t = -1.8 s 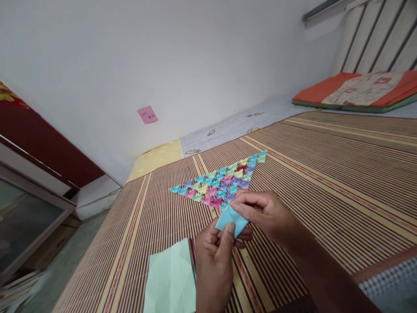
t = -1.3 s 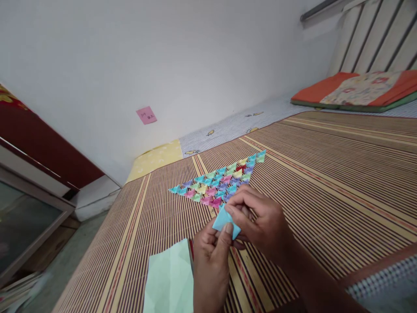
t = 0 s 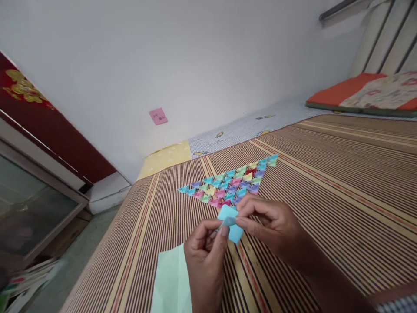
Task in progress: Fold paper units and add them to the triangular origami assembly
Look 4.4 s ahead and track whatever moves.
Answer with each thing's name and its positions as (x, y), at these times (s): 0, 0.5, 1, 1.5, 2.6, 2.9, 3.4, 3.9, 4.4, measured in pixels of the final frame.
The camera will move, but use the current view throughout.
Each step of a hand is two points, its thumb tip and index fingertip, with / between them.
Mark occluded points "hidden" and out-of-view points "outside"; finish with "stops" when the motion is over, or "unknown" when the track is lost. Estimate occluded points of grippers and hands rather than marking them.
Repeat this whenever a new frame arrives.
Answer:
light blue folded paper: (231, 223) (230, 228) (235, 233) (235, 234) (226, 209) (227, 213) (221, 214) (219, 213) (223, 215)
left hand: (227, 224)/(228, 228) (223, 219)/(220, 227) (228, 221)/(224, 215) (221, 221)/(224, 229) (227, 218)/(228, 222) (221, 215)/(209, 203) (215, 221)/(216, 220) (216, 224)/(209, 209) (215, 222)/(211, 208)
right hand: (237, 219)/(243, 230) (234, 218)/(242, 231) (235, 223)/(235, 219) (236, 220)/(245, 233) (233, 213)/(238, 220) (238, 210)/(235, 216) (230, 220)/(228, 218) (229, 224)/(219, 216) (233, 221)/(224, 213)

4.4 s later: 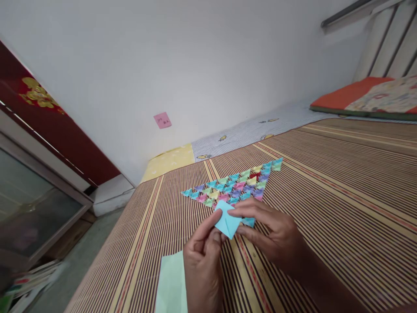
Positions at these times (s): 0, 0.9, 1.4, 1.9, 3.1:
light blue folded paper: (227, 219) (226, 224) (231, 227) (234, 238) (236, 228)
left hand: (220, 227)/(216, 212) (220, 226)/(217, 229) (229, 226)/(224, 223) (230, 228)/(229, 232) (231, 225)/(226, 229)
right hand: (238, 226)/(229, 218) (237, 225)/(238, 235) (241, 225)/(245, 234) (237, 228)/(244, 237) (235, 227)/(253, 240)

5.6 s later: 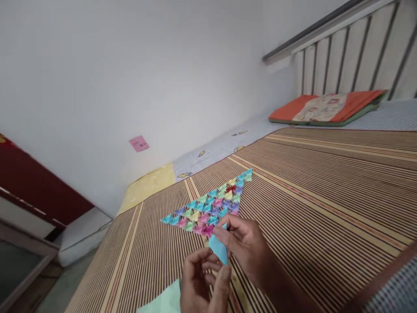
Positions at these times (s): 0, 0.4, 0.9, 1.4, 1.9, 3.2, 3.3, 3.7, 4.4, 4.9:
light blue folded paper: (220, 245) (212, 255) (205, 255) (211, 255) (212, 251) (204, 256) (204, 255) (209, 259) (217, 250) (210, 257)
right hand: (213, 229)/(218, 242) (210, 233)/(218, 254) (212, 257)/(198, 245) (213, 252)/(201, 248) (216, 241)/(202, 244) (214, 252)/(197, 252) (214, 252)/(198, 251) (213, 253)/(208, 258) (214, 236)/(207, 239) (215, 253)/(210, 253)

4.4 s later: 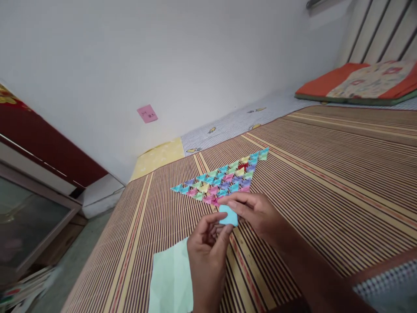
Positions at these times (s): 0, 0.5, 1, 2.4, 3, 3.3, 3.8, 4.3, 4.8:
light blue folded paper: (229, 216) (223, 220) (222, 219) (225, 223) (226, 224) (217, 213) (213, 214) stops
left hand: (229, 224)/(223, 216) (227, 227)/(220, 217) (220, 219)/(219, 223) (222, 217)/(226, 227) (219, 222)/(219, 229) (214, 218)/(211, 217) (211, 219)/(212, 217) (213, 220)/(211, 220) (211, 219)/(207, 217)
right hand: (227, 203)/(219, 205) (229, 218)/(224, 217) (225, 216)/(230, 226) (223, 211)/(226, 221) (224, 216)/(228, 221) (220, 215)/(221, 222) (219, 216)/(217, 221) (223, 214)/(222, 221) (222, 213)/(223, 221)

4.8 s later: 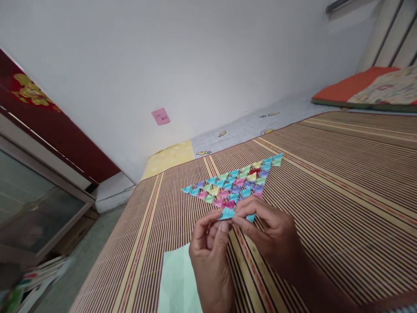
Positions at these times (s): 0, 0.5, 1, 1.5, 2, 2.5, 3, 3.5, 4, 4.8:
light blue folded paper: (227, 214) (227, 218) (228, 219) (230, 218) (222, 222) (231, 217) (230, 218) (231, 216) (230, 219) (229, 223)
left hand: (224, 221)/(220, 218) (223, 223)/(224, 227) (224, 221)/(222, 227) (227, 222)/(229, 231) (225, 222)/(225, 230) (223, 220)/(228, 226) (224, 220)/(225, 224) (227, 218)/(228, 224) (221, 221)/(218, 218) (215, 220)/(216, 224)
right hand: (236, 216)/(238, 224) (232, 220)/(235, 229) (233, 221)/(237, 230) (233, 218)/(235, 219) (232, 221)/(231, 236) (237, 216)/(233, 215) (235, 216)/(240, 225) (236, 214)/(236, 215) (239, 215)/(235, 221) (245, 213)/(245, 222)

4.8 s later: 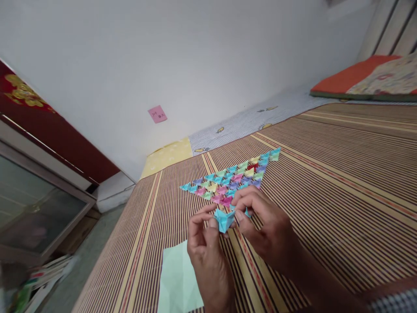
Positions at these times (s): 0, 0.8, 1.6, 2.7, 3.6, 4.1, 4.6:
light blue folded paper: (225, 220) (230, 219) (228, 213) (230, 213) (234, 215) (230, 217) (227, 215)
left hand: (211, 217)/(213, 221) (217, 217)/(221, 218) (229, 215)/(224, 207) (217, 209)/(227, 205) (227, 209)/(231, 203) (223, 210)/(224, 202) (211, 208)/(222, 204)
right hand: (240, 210)/(240, 218) (237, 215)/(238, 226) (236, 216)/(232, 221) (241, 213)/(236, 220) (240, 216)/(231, 214) (238, 216)/(227, 215) (246, 208)/(233, 210)

